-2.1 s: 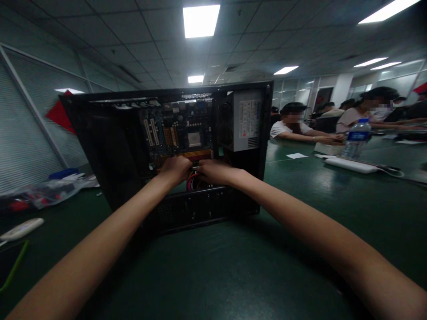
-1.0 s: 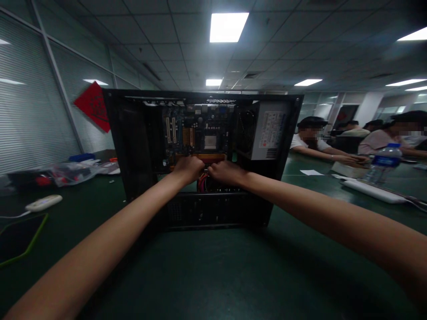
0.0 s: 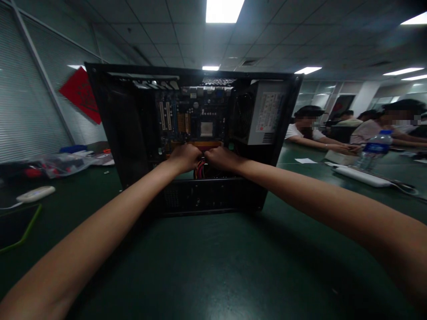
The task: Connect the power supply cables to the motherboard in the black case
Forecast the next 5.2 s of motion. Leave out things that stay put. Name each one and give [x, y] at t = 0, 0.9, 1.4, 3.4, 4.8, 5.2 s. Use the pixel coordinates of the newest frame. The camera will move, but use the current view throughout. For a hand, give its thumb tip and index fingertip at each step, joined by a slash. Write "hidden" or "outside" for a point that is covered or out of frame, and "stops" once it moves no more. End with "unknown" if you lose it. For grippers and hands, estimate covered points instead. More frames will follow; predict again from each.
multicolored power cable bundle with connector: [199, 166] [200, 165] [201, 165] [212, 166] [199, 165] [198, 170]
right hand: [208, 158]/[207, 159] [206, 160]/[207, 157] [209, 159]/[210, 157] [199, 143]/[196, 147] [199, 158]/[198, 165] [203, 182]/[204, 180]

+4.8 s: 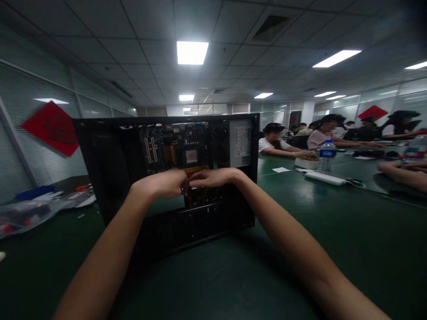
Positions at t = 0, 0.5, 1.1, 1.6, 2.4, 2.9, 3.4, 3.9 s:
multicolored power cable bundle with connector: [191, 194] [190, 198] [193, 194] [218, 182] [215, 190] [215, 188] [216, 192] [214, 195]
left hand: [178, 193]/[184, 196] [171, 193]/[179, 191] [176, 195]/[183, 192] [187, 187]/[192, 186] [203, 183]/[207, 166] [203, 183]/[211, 163] [209, 192]/[211, 164] [208, 193]/[209, 167]
right hand: [190, 187]/[189, 194] [197, 210]/[197, 208] [188, 194]/[183, 197] [216, 168]/[200, 155] [210, 181]/[199, 171] [209, 179]/[192, 163] [210, 182]/[181, 158] [207, 185]/[179, 161]

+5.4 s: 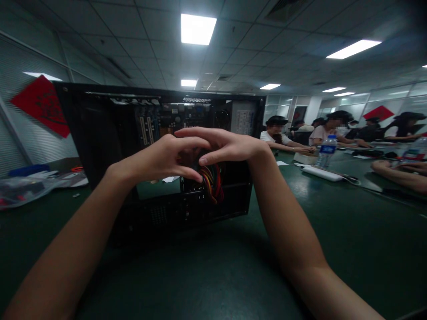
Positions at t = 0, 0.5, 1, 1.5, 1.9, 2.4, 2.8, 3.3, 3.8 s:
multicolored power cable bundle with connector: [211, 177] [212, 179] [210, 178] [210, 179] [211, 179] [206, 163] [206, 164] [201, 158] [202, 153]
left hand: [203, 181]/[211, 151] [208, 189]/[216, 158] [208, 189]/[214, 158] [207, 188]/[215, 158] [209, 187]/[215, 157] [200, 160]/[204, 132] [203, 163]/[205, 136] [195, 155]/[198, 131] [188, 139]/[190, 121]
right hand: [203, 166]/[173, 136] [206, 173]/[169, 139] [204, 174]/[165, 140] [205, 174]/[165, 141] [203, 173]/[166, 141] [194, 143]/[169, 113] [195, 148]/[171, 116] [193, 126]/[172, 117] [190, 139]/[174, 124]

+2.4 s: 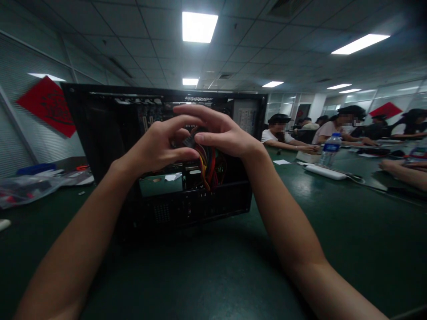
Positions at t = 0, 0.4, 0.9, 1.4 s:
multicolored power cable bundle with connector: [207, 161] [208, 162] [203, 157] [203, 152]
left hand: [202, 159]/[205, 131] [205, 162]/[206, 134] [197, 153]/[200, 130] [190, 138]/[192, 120]
right hand: [195, 142]/[171, 112] [197, 146]/[173, 116] [195, 125]/[173, 116] [192, 137]/[176, 123]

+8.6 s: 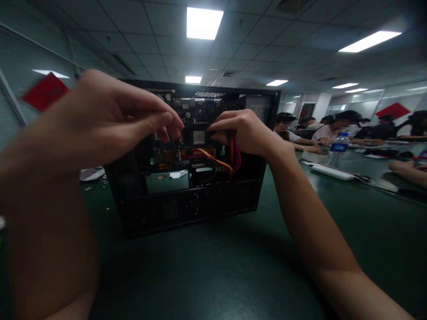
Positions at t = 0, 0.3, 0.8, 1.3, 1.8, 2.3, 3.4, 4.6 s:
multicolored power cable bundle with connector: [227, 156] [231, 153] [227, 151] [222, 153] [220, 154] [214, 155] [198, 174] [195, 174]
right hand: [212, 137]/[206, 137] [217, 136]/[213, 136] [219, 132]/[211, 134] [227, 134]/[211, 136] [223, 136]/[214, 137] [222, 137]/[211, 136] [205, 170]/[203, 167] [205, 172]/[204, 172]

